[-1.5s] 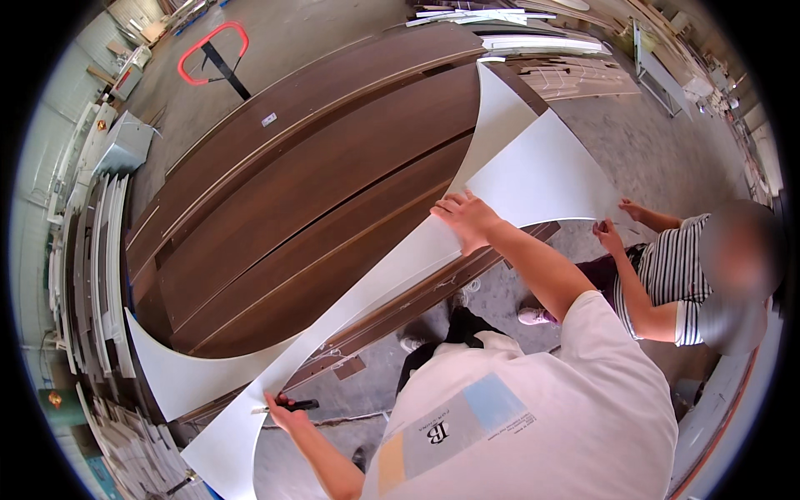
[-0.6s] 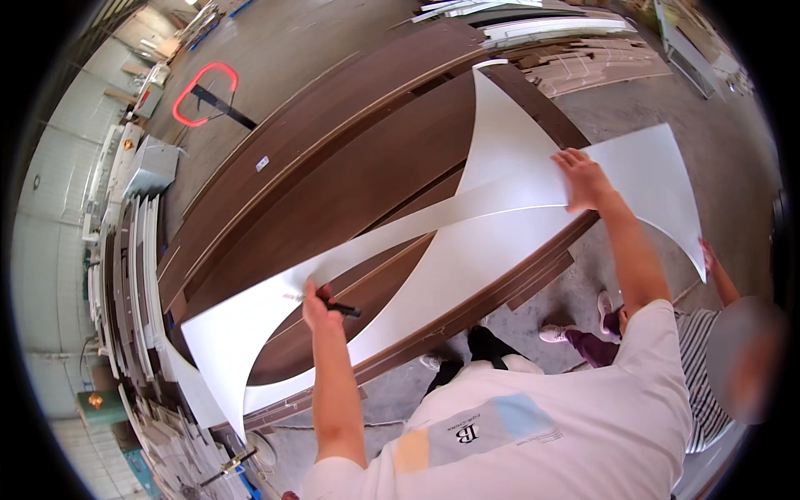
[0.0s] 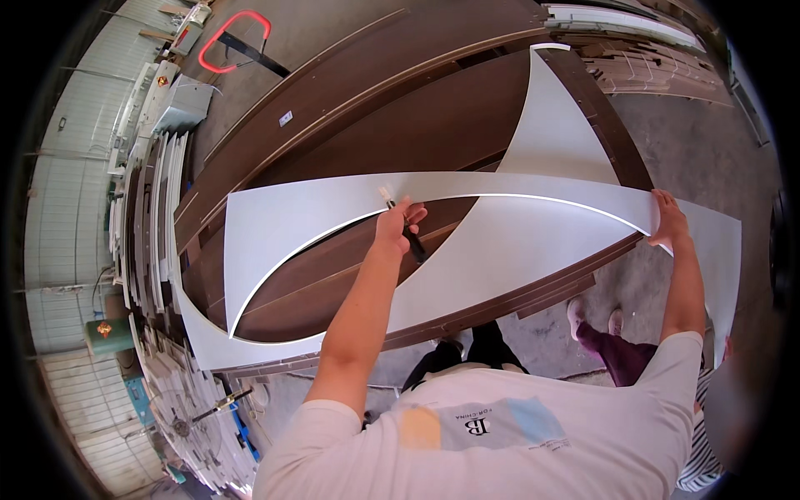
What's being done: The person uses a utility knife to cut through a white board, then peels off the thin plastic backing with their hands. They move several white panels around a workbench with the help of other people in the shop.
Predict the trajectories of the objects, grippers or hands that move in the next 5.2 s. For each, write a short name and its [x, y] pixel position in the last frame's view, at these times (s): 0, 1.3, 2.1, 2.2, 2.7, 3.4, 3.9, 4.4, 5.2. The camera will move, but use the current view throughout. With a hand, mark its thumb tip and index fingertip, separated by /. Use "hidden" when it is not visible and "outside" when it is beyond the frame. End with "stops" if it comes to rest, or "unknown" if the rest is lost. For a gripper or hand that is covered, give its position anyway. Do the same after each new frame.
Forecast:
white arch-shaped panel: [500, 184] [184, 332] stops
white arch-shaped panel: [406, 304] [406, 304] [349, 288] [352, 288] [369, 296] [392, 308] [389, 305] [383, 301] [393, 390]
black utility knife: [408, 231] [339, 408] [326, 407] [322, 399] [310, 368] [292, 276] stops
left hand: [407, 198]/[410, 201] [340, 386]/[344, 392] [321, 391]/[326, 390] [317, 383]/[322, 381] [301, 351]/[305, 350] [287, 282]/[289, 280] [303, 347]/[311, 340] [289, 347]/[291, 336] [301, 467]/[296, 449]
right hand: [653, 244]/[655, 190] [384, 346]/[379, 334] [365, 328]/[351, 310] [365, 329]/[351, 311] [369, 331]/[354, 310] [411, 322]/[393, 296] [408, 325]/[389, 295] [371, 327]/[386, 314] [425, 469]/[439, 466]

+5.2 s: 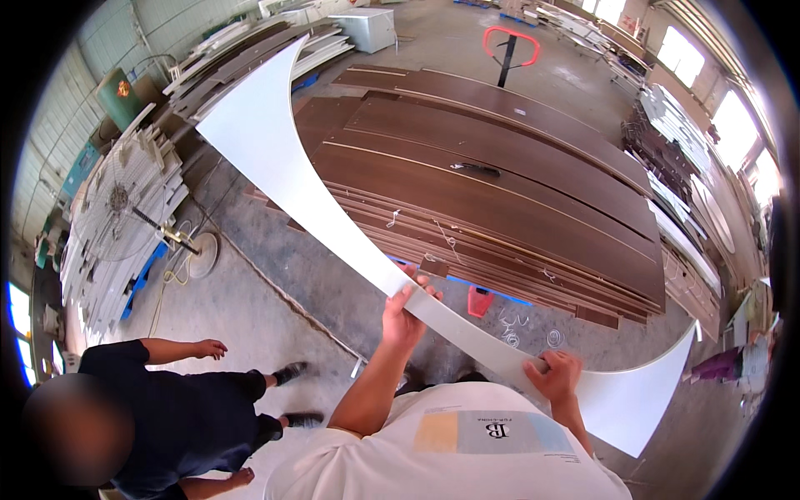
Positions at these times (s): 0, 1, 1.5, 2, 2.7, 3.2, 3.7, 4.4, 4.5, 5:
white arch-shaped panel: [448, 322] [638, 423] [649, 413] [556, 325] [516, 229] [495, 218] [475, 211] [459, 189] [459, 195] [456, 188]
left hand: [405, 288]/[411, 266] [637, 438]/[651, 413] [612, 420]/[628, 386] [428, 314]/[428, 284] [422, 217]/[440, 187] [395, 192]/[415, 169] [397, 190]/[415, 170] [411, 173]/[423, 148] [397, 186]/[407, 166] [409, 187]/[408, 180]
right hand: [527, 366]/[543, 365] [726, 436]/[733, 352] [728, 385]/[724, 349] [725, 324]/[712, 302] [613, 245]/[604, 247] [558, 217]/[552, 225] [546, 216]/[538, 234] [545, 221]/[543, 204] [544, 220]/[541, 202] [491, 179]/[489, 170]

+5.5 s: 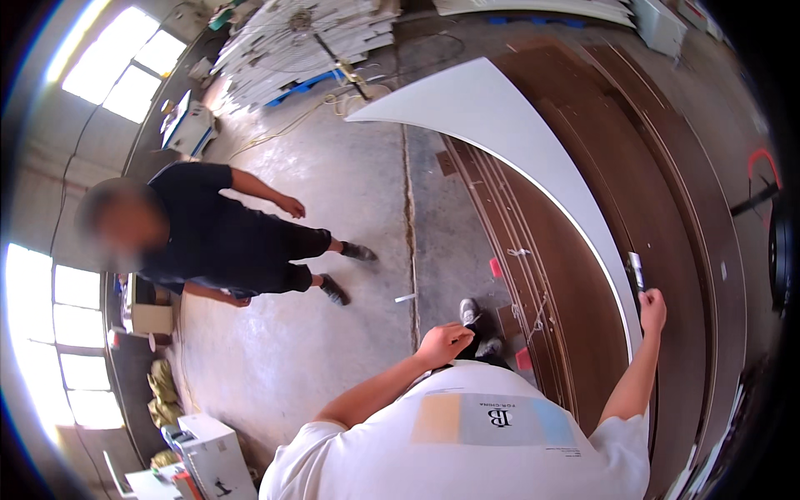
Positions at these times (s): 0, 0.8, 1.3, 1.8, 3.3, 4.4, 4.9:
white arch-shaped panel: [612, 269] [612, 269] [612, 269] [477, 102] [472, 88] [501, 126] [516, 144]
black utility knife: [639, 278] [350, 227] [325, 174] [327, 128] [330, 160] [335, 129] [337, 125]
left hand: [470, 339]/[471, 335] [363, 227]/[365, 237] [325, 178]/[332, 186] [325, 132]/[326, 138] [330, 161]/[326, 173] [334, 133]/[338, 142] [339, 134]/[336, 141]
right hand: [641, 293]/[647, 295] [371, 241]/[375, 236] [375, 151]/[374, 159] [371, 135]/[369, 144] [369, 135]/[369, 141] [443, 142]/[447, 153] [476, 145]/[489, 164]

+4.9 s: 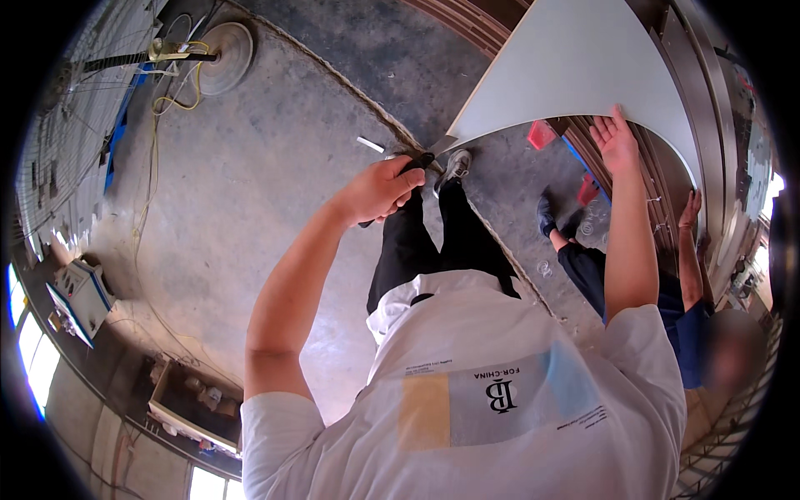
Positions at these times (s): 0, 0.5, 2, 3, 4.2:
white arch-shaped panel: [678, 131] [679, 138] [678, 137] [689, 151] [684, 153]
black utility knife: [415, 166] [414, 168] [419, 175] [501, 143] [539, 124]
left hand: [421, 174]/[418, 186] [416, 184]/[410, 198] [426, 188]/[419, 204] [511, 157]/[498, 171] [546, 130]/[541, 144]
right hand: [615, 105]/[606, 106] [614, 104]/[606, 104] [615, 107]/[607, 104] [611, 106]/[599, 106] [663, 100]/[662, 98]

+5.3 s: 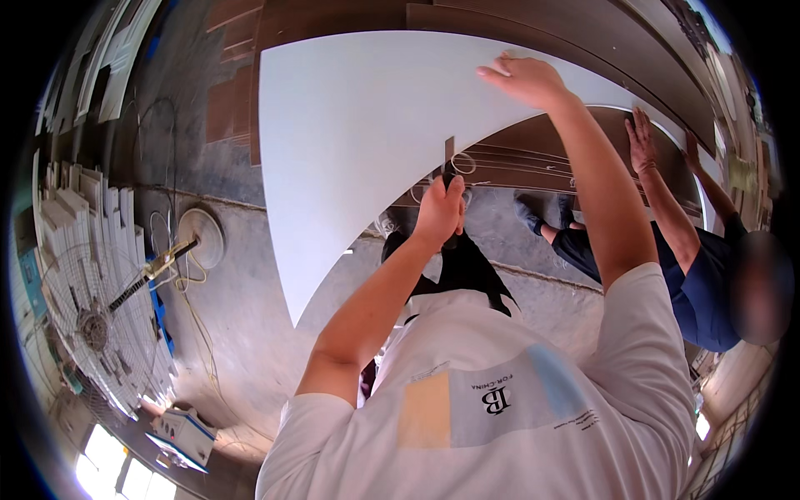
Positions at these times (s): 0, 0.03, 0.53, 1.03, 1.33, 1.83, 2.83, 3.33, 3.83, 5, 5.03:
white arch-shaped panel: [606, 92] [610, 93] [613, 93] [613, 96] [619, 98] [633, 102] [635, 99] [627, 96] [634, 108] [581, 104] [581, 103]
black utility knife: [448, 172] [451, 170] [467, 163] [469, 160] [489, 149] [517, 136] [559, 126] [574, 155] [608, 124] [617, 118] [618, 119]
left hand: [462, 177]/[460, 193] [466, 174]/[464, 190] [475, 171]/[474, 182] [478, 172]/[471, 186] [497, 162]/[489, 175] [527, 146]/[517, 161] [566, 133]/[558, 141] [594, 129]/[586, 136] [610, 138]/[601, 141] [620, 126]/[613, 134] [621, 127]/[614, 134]
right hand: [479, 71]/[505, 71] [478, 71]/[505, 71] [514, 69]/[526, 62] [571, 72]/[576, 72] [573, 74]/[574, 75] [573, 74]/[571, 79] [567, 71]/[576, 91] [559, 65]/[576, 91] [563, 71]/[568, 91] [674, 120]/[670, 131] [674, 120]/[671, 132]

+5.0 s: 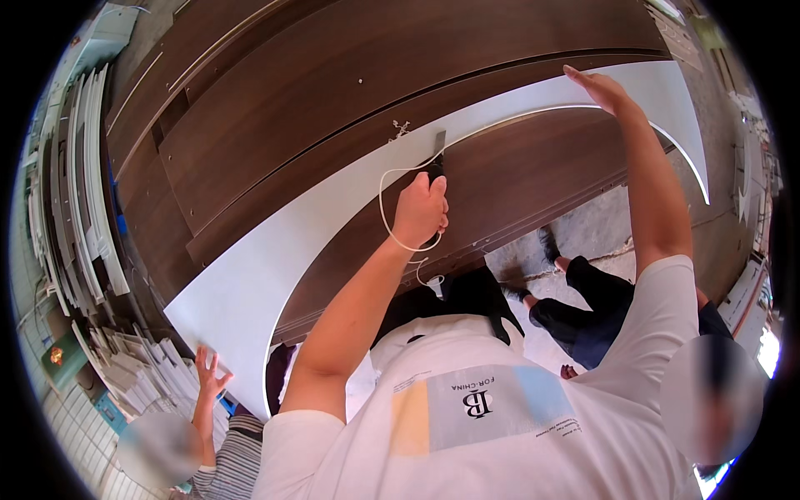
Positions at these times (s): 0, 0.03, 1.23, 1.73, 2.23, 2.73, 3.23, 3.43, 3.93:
white arch-shaped panel: [419, 144] [419, 143] [389, 157] [386, 165] [420, 146] [498, 116] [507, 114] [469, 127] [408, 135]
black utility knife: [435, 167] [438, 165] [494, 138] [516, 133] [566, 125] [610, 129] [641, 138] [634, 131] [644, 142]
left hand: [443, 177]/[437, 195] [446, 176]/[440, 193] [501, 148]/[498, 164] [521, 144]/[516, 159] [570, 135]/[565, 146] [612, 139]/[605, 148] [644, 145]/[636, 151] [635, 140]/[630, 150] [644, 148]/[638, 155]
right hand: [563, 68]/[577, 79] [563, 68]/[579, 79] [634, 79]/[631, 77] [628, 78]/[629, 82] [633, 78]/[629, 81] [630, 82]/[624, 92] [633, 89]/[621, 86] [659, 104]/[651, 101] [691, 164]/[687, 171]

